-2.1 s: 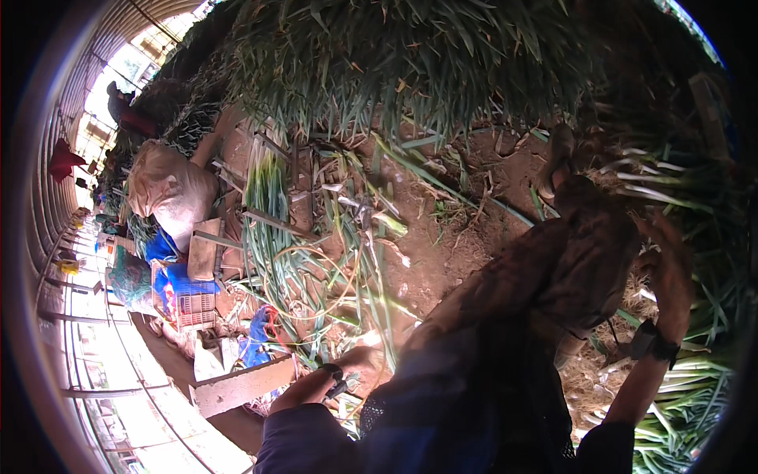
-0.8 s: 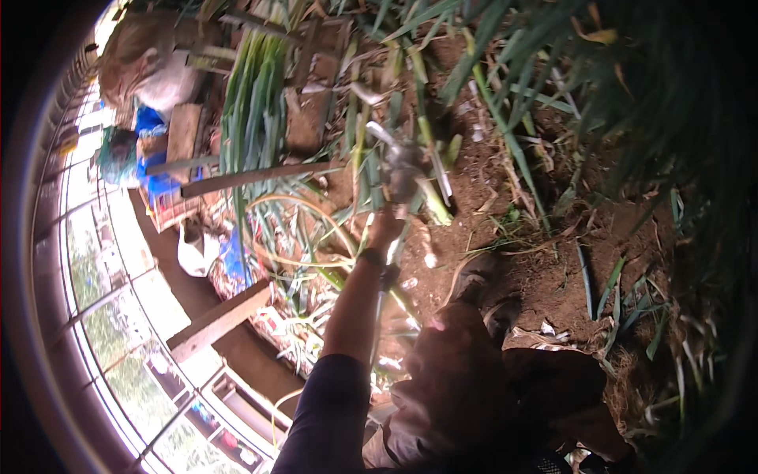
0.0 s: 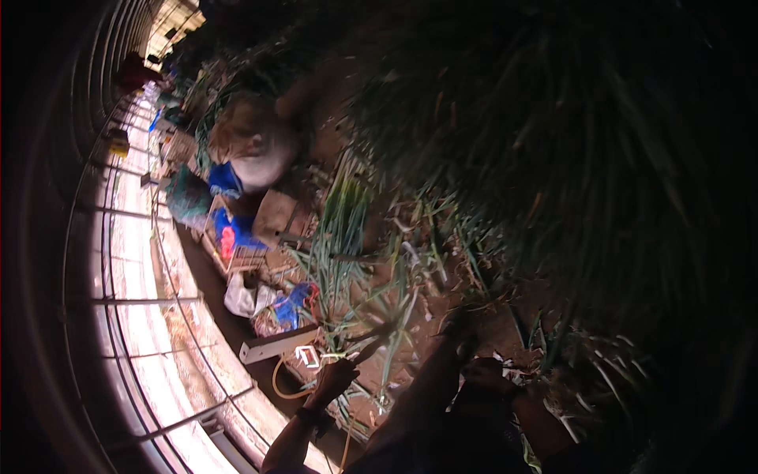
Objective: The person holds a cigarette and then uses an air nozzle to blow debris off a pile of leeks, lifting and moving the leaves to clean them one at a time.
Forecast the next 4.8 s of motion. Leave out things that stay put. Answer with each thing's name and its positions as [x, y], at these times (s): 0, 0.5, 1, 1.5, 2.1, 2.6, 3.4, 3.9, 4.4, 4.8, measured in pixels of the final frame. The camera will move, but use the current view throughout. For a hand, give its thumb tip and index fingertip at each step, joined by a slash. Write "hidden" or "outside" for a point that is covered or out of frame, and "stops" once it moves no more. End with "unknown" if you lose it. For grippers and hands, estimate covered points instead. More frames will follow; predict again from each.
air nozzle with hose: [370, 347] [398, 318] [499, 201] [552, 39] outside outside [407, 3] [389, 15] [391, 11] [413, 2]
left hand: [367, 364]/[361, 362] [414, 365]/[422, 353] [432, 264]/[454, 231] [505, 164]/[526, 86] [397, 13]/[403, 18] [430, 39]/[443, 38] [413, 44]/[422, 44] [389, 60]/[397, 55] [394, 43]/[402, 39] [414, 41]/[424, 44]
right hand: [474, 374]/[469, 368] [467, 370]/[460, 337] [505, 239]/[491, 220] [536, 123]/[534, 123] [551, 83]/[552, 89] [511, 49]/[534, 72] [459, 51]/[493, 33] [513, 51]/[517, 50] [523, 103]/[519, 75] [483, 22]/[507, 29]

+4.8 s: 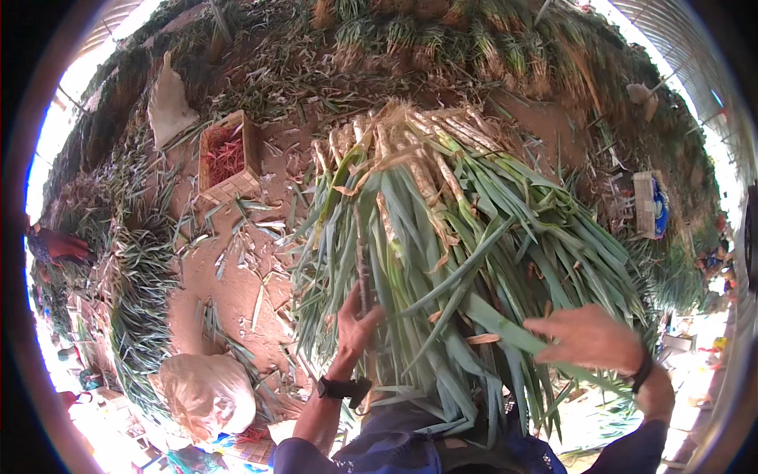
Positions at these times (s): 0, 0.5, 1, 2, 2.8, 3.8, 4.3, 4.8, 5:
air nozzle with hose: [364, 275] [398, 282] [401, 295] [422, 288] [401, 290] [441, 295] [468, 347] [446, 296] [456, 336]
thick leek: hidden [461, 193] [465, 221] [471, 284] [461, 285] [457, 284] [475, 286] [480, 275] [479, 278]
left hand: [382, 307]/[372, 285] [420, 310]/[399, 288] [414, 331]/[394, 297] [430, 324]/[422, 297] [417, 329]/[396, 290] [455, 332]/[437, 299] [482, 391]/[458, 357] [463, 324]/[445, 300] [464, 379]/[445, 343]
right hand: [540, 350]/[530, 313] [393, 194]/[417, 173] [477, 195]/[474, 190] [459, 335]/[480, 278] [461, 322]/[478, 268] [455, 316]/[471, 264] [477, 318]/[483, 268] [492, 297]/[481, 292] [487, 299]/[480, 291]

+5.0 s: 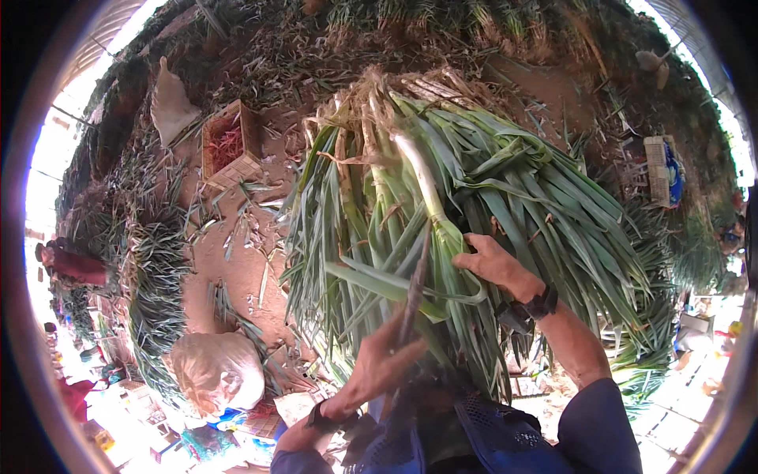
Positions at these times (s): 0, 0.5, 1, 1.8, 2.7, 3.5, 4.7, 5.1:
air nozzle with hose: [415, 294] [410, 256] [402, 203] [351, 232] [410, 241] [411, 236] [433, 245] [453, 264]
thick leek: [447, 235] [450, 246] [466, 240] [387, 254] [386, 260] stops
slender leek: hidden hidden hidden [402, 173] [447, 202] [442, 219] [470, 250] [492, 269]
left hand: [420, 341]/[407, 302] [419, 291]/[412, 260] [417, 232]/[412, 217] [374, 266]/[356, 234] [423, 283]/[405, 246] [424, 267]/[414, 245] [448, 276]/[434, 253] [472, 299]/[452, 273]
right hand: [455, 256]/[451, 250] [465, 283]/[470, 265] [480, 271]/[475, 258] [402, 252]/[414, 239] [449, 218]/[455, 201] [446, 256]/[452, 235] [476, 286]/[472, 268] [509, 303]/[495, 292]

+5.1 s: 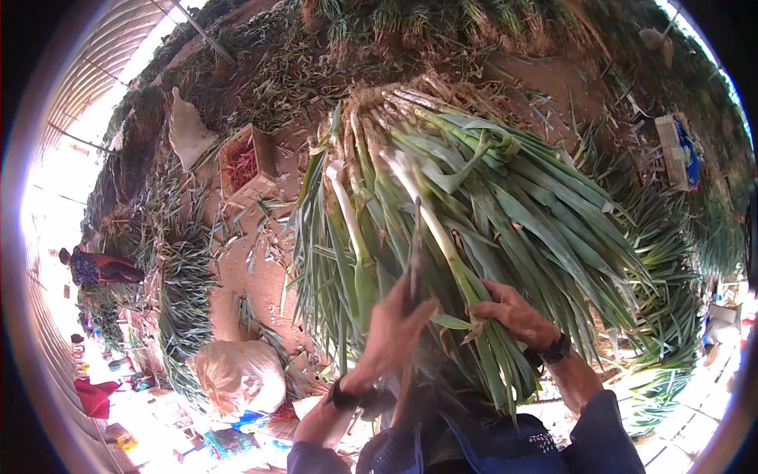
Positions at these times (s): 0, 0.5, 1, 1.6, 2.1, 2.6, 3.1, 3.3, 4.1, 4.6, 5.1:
air nozzle with hose: [415, 267] [402, 240] [344, 253] [376, 253] [418, 253] [421, 287] [417, 263] [406, 215] [377, 246] [335, 242] [354, 237]
slender leek: [458, 270] [468, 265] [386, 278] [360, 271] stops
leek with long green leaves: hidden hidden [412, 136] [415, 146] [440, 204] [458, 223] [452, 235] [449, 233] [428, 241] [374, 251] [371, 249]
left hand: [432, 301]/[418, 275] [417, 265]/[407, 255] [366, 282]/[344, 250] [394, 290]/[372, 254] [433, 289]/[420, 264] [435, 328]/[420, 292] [431, 299]/[416, 270] [424, 235]/[416, 232] [400, 280]/[390, 261] [352, 271]/[341, 245] [369, 263]/[362, 241]
right hand: [474, 304]/[464, 294] [483, 304]/[475, 287] [385, 311]/[397, 289] [422, 162]/[432, 134] [460, 243]/[466, 197] [472, 251]/[473, 230] [466, 288]/[479, 239] [470, 291]/[480, 242] [468, 313]/[460, 272] [388, 333]/[383, 287] [388, 214]/[400, 187]

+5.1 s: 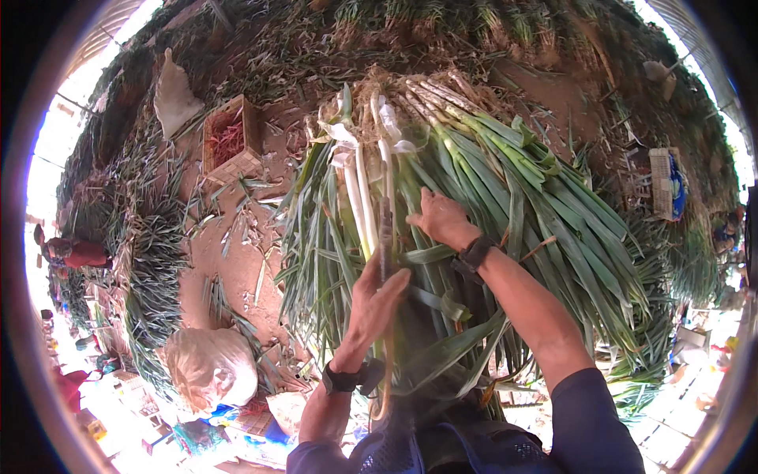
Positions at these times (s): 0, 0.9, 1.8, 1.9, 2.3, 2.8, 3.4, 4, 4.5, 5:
air nozzle with hose: [385, 237] [421, 253] [410, 297] [414, 286] [388, 243] [414, 243] [439, 249] [464, 287] [463, 290] [455, 236]
leek with long green leaves: [410, 237] [400, 207] stops
large leek with broad leaves: [417, 196] [442, 221] [472, 262] [464, 276] [438, 233] [398, 238] stops
leek with curved stem: hidden hidden hidden hidden [471, 162] [461, 155] [469, 195] [498, 237] [494, 244] [496, 245]
left hand: [403, 269]/[389, 242] [433, 281]/[423, 257] [424, 349]/[406, 306] [424, 328]/[406, 290] [412, 278]/[397, 251] [433, 286]/[410, 249] [456, 282]/[435, 249] [476, 326]/[459, 299] [477, 333]/[456, 300] [469, 260]/[457, 253]
right hand: [411, 214]/[425, 186] [449, 256]/[451, 221] [496, 311]/[492, 252] [489, 329]/[484, 273] [453, 282]/[453, 239] [456, 180]/[460, 150] [485, 240]/[484, 196] [501, 286]/[511, 244] [500, 290]/[504, 249] [507, 299]/[514, 254]

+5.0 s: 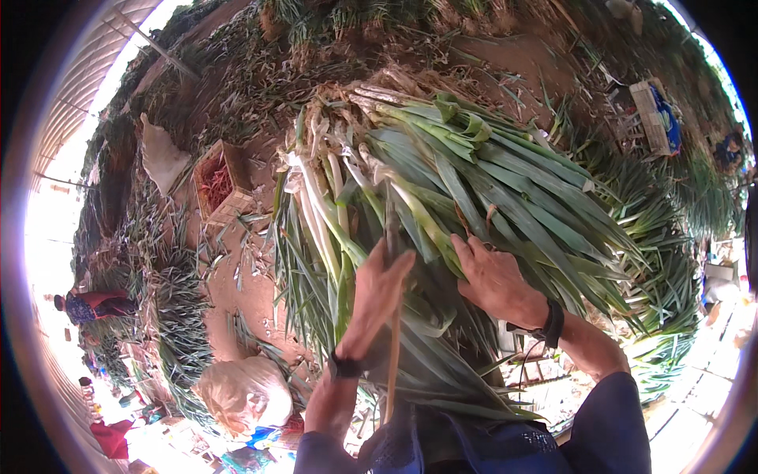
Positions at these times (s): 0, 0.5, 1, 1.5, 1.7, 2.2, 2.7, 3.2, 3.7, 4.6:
air nozzle with hose: [392, 231] [385, 250] [367, 242] [380, 239] [388, 235] [413, 235] [414, 272] [384, 207] [402, 261] [387, 223]
leek with curved stem: [434, 230] [440, 232] [428, 232] [381, 244] stops
leek with folded leaves: [448, 116] [448, 116] [448, 116] [462, 118] [453, 117] [436, 183] [443, 211] [423, 203] [448, 208] [446, 225]
left hand: [408, 252]/[402, 247] [407, 275]/[391, 263] [386, 264]/[380, 254] [406, 274]/[382, 239] [410, 271]/[389, 235] [432, 261]/[415, 239] [431, 307]/[413, 275] [405, 222]/[396, 216] [418, 294]/[408, 265] [405, 239]/[400, 235]
right hand: [464, 282]/[460, 235] [476, 285]/[476, 236] [470, 304]/[470, 252] [459, 149]/[467, 125] [449, 153]/[458, 132] [460, 232]/[478, 218] [461, 254]/[472, 227] [453, 256]/[464, 227] [465, 248]/[478, 223] [486, 295]/[484, 272]

